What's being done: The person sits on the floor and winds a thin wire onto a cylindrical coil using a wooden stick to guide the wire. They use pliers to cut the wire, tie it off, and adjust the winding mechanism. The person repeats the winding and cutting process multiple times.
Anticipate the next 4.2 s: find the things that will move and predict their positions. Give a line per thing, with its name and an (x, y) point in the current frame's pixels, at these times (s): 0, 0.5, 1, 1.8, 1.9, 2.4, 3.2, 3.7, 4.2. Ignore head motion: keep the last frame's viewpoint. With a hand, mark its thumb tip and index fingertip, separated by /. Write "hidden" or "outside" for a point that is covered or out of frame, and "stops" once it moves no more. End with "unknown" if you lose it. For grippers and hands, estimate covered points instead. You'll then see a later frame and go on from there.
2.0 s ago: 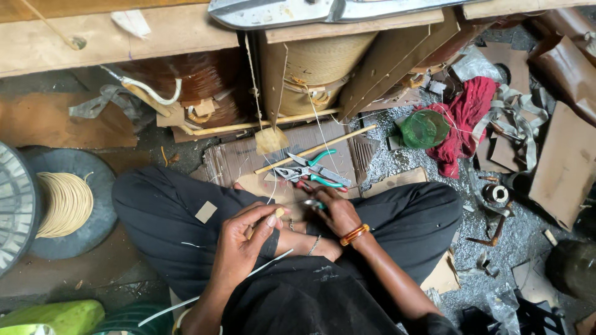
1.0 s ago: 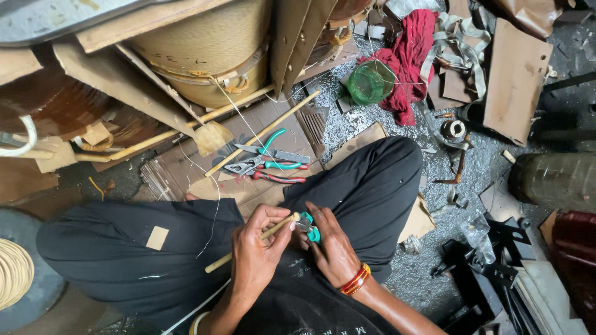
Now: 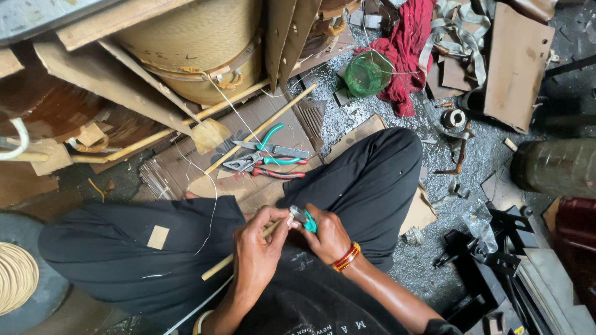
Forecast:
teal-handled cutting pliers: (304, 220) (292, 189) (275, 185) stops
short beige stick-like sleeve tube: (257, 240) (269, 232) (251, 226) hidden hidden hidden hidden hidden hidden
left hand: (289, 219)/(287, 215) (272, 234)/(271, 223) (251, 230)/(250, 226) unknown
right hand: (296, 225)/(308, 220) (293, 204)/(298, 183) (270, 216)/(247, 213) unknown

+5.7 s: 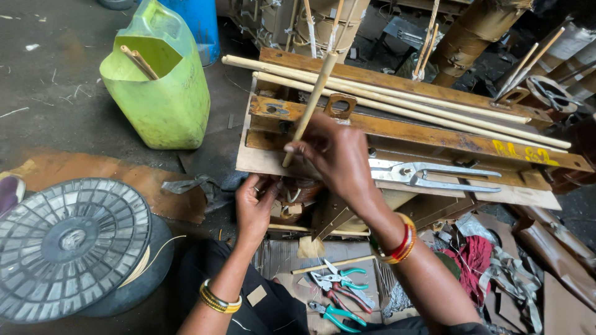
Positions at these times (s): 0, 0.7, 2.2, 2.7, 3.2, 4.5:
short beige stick-like sleeve tube: (311, 107) (297, 119) (293, 136) hidden hidden hidden
long thin lead wire: (345, 28) (304, 62) (296, 67) hidden hidden hidden
left hand: (281, 185)/(279, 176) (277, 188)/(275, 184) (230, 172)/(214, 169) unknown
right hand: (296, 138)/(302, 117) (285, 114)/(307, 113) (288, 96)/(287, 80) unknown

